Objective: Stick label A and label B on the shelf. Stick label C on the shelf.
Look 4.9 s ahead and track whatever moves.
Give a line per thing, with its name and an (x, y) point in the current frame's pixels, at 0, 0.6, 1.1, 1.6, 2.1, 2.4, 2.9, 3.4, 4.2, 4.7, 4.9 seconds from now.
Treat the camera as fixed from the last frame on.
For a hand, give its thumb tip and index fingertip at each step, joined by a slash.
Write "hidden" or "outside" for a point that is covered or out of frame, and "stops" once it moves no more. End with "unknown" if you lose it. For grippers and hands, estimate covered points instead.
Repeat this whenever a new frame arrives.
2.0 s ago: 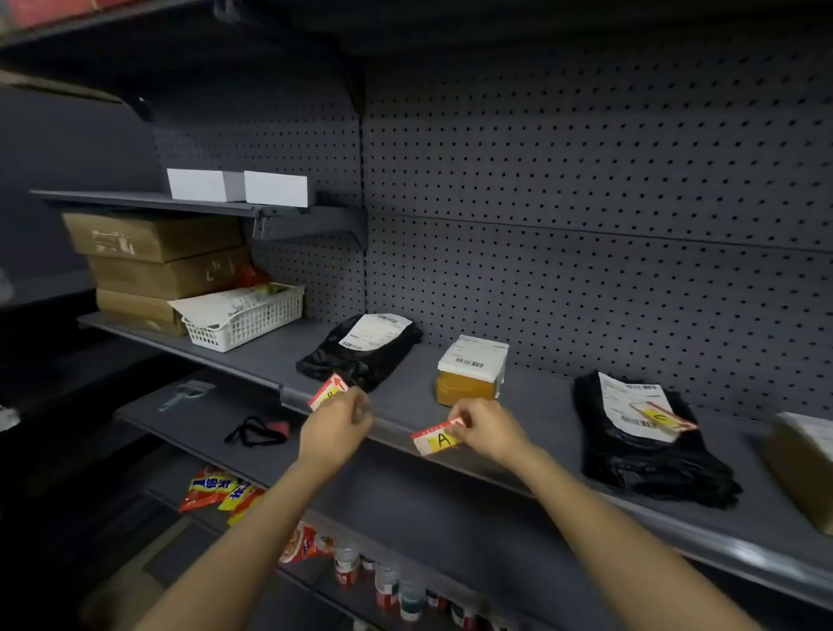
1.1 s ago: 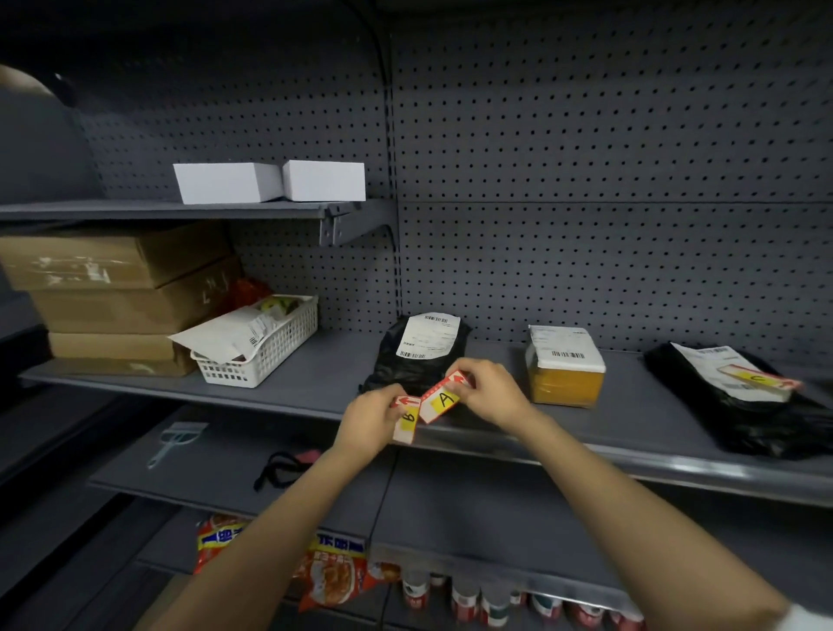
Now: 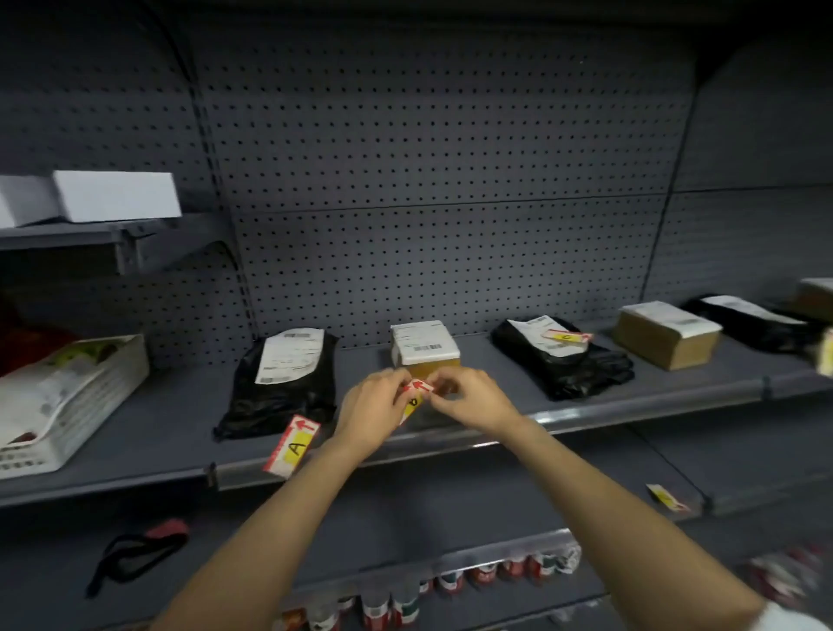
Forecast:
red and yellow label B: (413, 399) (460, 400) (463, 402) (457, 420) stops
red and yellow label C: (568, 337) (568, 337) (568, 337) (568, 337) (568, 337) (568, 337) (564, 335) (564, 324) (635, 388) (626, 389) (622, 392)
left hand: (415, 389)/(407, 387) (444, 458)/(436, 404) (438, 468)/(437, 445) (450, 427)/(446, 423) (554, 393)/(554, 376) (595, 376)/(593, 361) (564, 342)/(562, 325) (603, 370)/(590, 356) (595, 434)/(589, 406) (587, 435)/(587, 417) (588, 441)/(591, 425)
right hand: (425, 397)/(426, 391) (475, 381)/(478, 385) (478, 384)/(480, 385) (464, 405)/(466, 401) (595, 385)/(590, 379) (638, 366)/(634, 358) (577, 334)/(582, 320) (587, 324)/(580, 322) (655, 379)/(648, 377) (645, 379)/(637, 376) (640, 382)/(632, 380)

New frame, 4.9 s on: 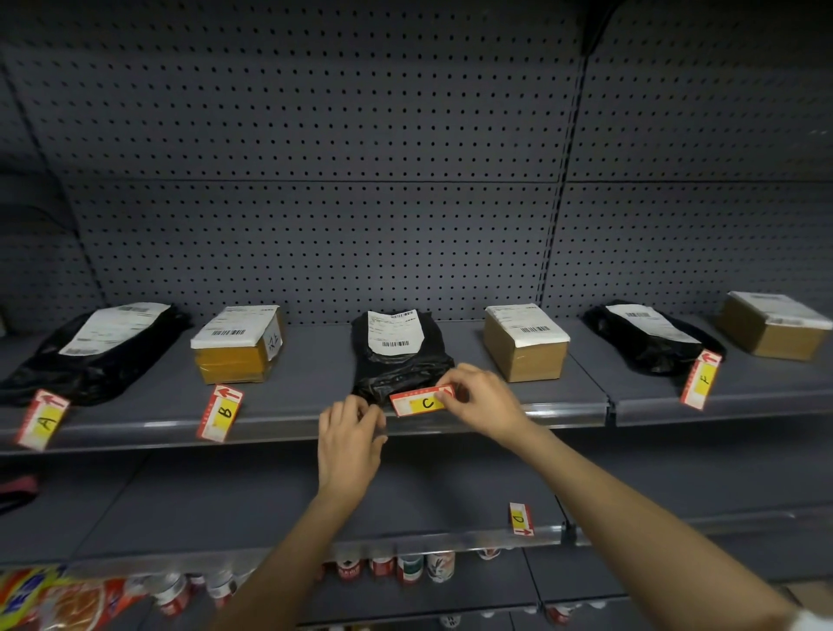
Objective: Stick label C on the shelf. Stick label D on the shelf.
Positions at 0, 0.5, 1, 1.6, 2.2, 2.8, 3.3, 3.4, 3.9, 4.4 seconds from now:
red and yellow label C: (422, 401) (404, 421) stops
red and yellow label D: (521, 519) (521, 519) (521, 519) (521, 519) (520, 518) (560, 500) (571, 392) (569, 385) (563, 387) hidden
left hand: (380, 451)/(377, 433) (378, 456)/(371, 427) (460, 503)/(458, 476) (551, 547)/(546, 523) (504, 539)/(502, 519) (531, 504)/(529, 484) (526, 431)/(527, 404) (528, 428)/(529, 404) (528, 430)/(531, 417) (604, 370)/(602, 346)
right hand: (436, 392)/(435, 389) (426, 414)/(418, 405) (538, 459)/(524, 437) (622, 548)/(617, 547) (516, 527)/(528, 536) (582, 510)/(578, 504) (593, 386)/(593, 385) (589, 378)/(588, 376) (583, 375)/(580, 373) (614, 381)/(615, 357)

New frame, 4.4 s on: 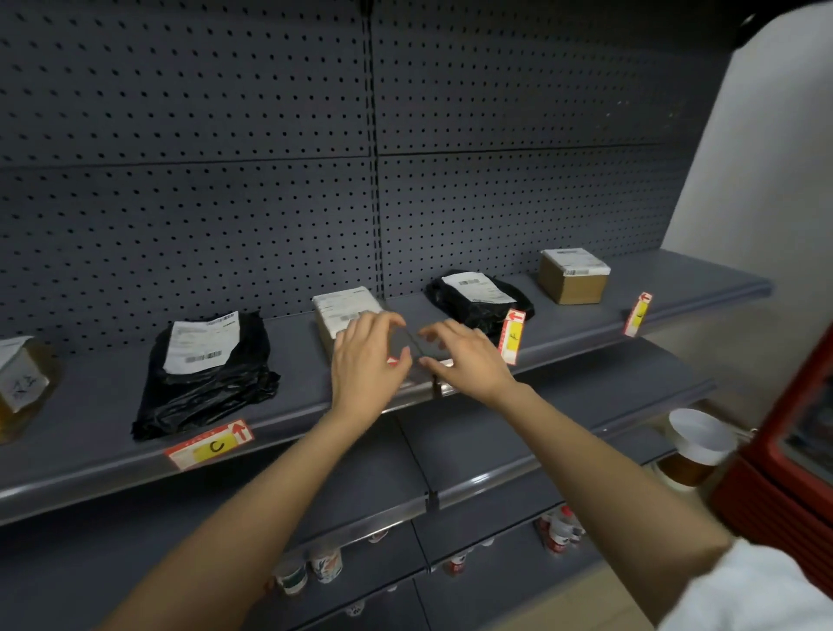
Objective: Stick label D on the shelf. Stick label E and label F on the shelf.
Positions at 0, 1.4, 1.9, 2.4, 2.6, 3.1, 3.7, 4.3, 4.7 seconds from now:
red and yellow label E: (638, 314) (629, 314) (550, 299) (535, 325) (530, 322) (514, 352) (509, 345) stops
red and yellow label F: (512, 336) (512, 336) (511, 335) (511, 340) (502, 349) (527, 321) (659, 307) (648, 299) (645, 313)
left hand: (405, 351)/(400, 327) (603, 335)/(602, 319) (517, 332)/(493, 306) (513, 336)/(509, 337) (503, 343)/(496, 343) (521, 319)/(518, 320) (653, 323)/(642, 309) (618, 348)/(620, 330) (627, 342)/(619, 332)
right hand: (421, 358)/(421, 334) (637, 302)/(631, 295) (559, 287)/(555, 283) (543, 311)/(539, 306) (538, 309)/(535, 304) (525, 330)/(516, 325) (669, 295)/(667, 296) (645, 289)/(643, 287) (638, 305)/(633, 303)

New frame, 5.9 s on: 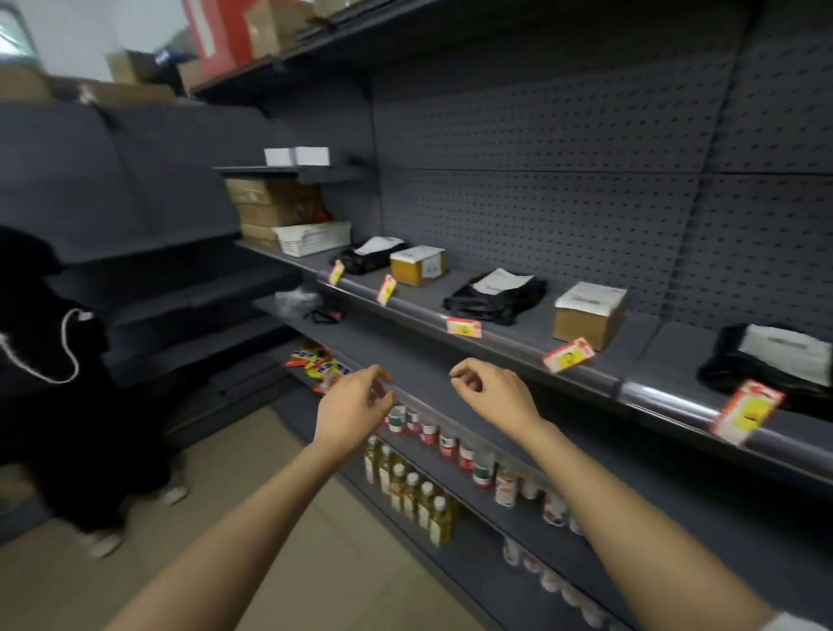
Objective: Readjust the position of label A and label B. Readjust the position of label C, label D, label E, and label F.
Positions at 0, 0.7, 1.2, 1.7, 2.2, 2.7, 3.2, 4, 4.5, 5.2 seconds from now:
red and yellow label A: (336, 273) (336, 273) (360, 287) (363, 291) (353, 292) (342, 286) stops
left hand: (392, 392)/(389, 386) (298, 316)/(293, 312) (313, 276)/(313, 272) (322, 277)/(326, 268) (321, 279)/(329, 269) (348, 281)/(355, 270) (389, 288)/(390, 285) (373, 288)/(378, 288) (379, 293)/(383, 285) (455, 325)/(460, 317)
right hand: (454, 382)/(451, 379) (332, 296)/(331, 294) (337, 259)/(336, 252) (341, 268)/(337, 267) (338, 275)/(340, 273) (353, 274)/(357, 267) (392, 279)/(397, 278) (390, 293)/(392, 290) (393, 300)/(395, 294) (479, 327)/(482, 318)

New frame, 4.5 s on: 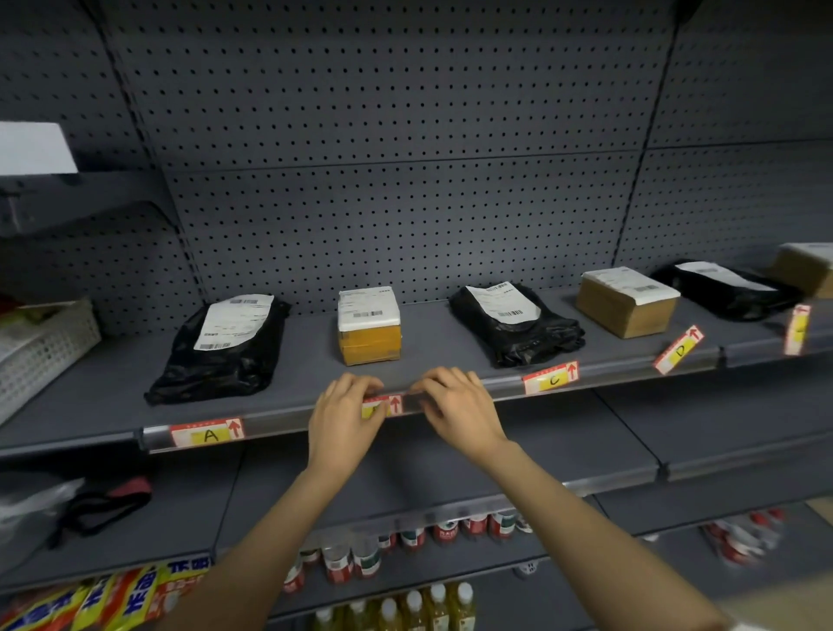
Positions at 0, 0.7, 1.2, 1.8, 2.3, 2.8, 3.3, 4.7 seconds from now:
red and yellow label D: (678, 350) (678, 350) (678, 350) (678, 350) (679, 350) (681, 362) (690, 362) (738, 354)
red and yellow label E: (797, 329) (797, 329) (797, 329) (797, 329) (797, 329) (797, 329) (797, 329) (823, 336)
left hand: (384, 404)/(380, 387) (545, 384)/(539, 369) (532, 378)/(536, 372) (557, 380)/(562, 361) (668, 360)/(665, 344) (660, 363)/(662, 349) (670, 368)/(668, 353) (805, 339)/(808, 325)
right hand: (427, 402)/(417, 390) (590, 368)/(576, 357) (583, 377)/(569, 365) (623, 386)/(605, 362) (704, 346)/(686, 330) (701, 350)/(695, 350) (705, 352)/(691, 349) outside/(831, 319)

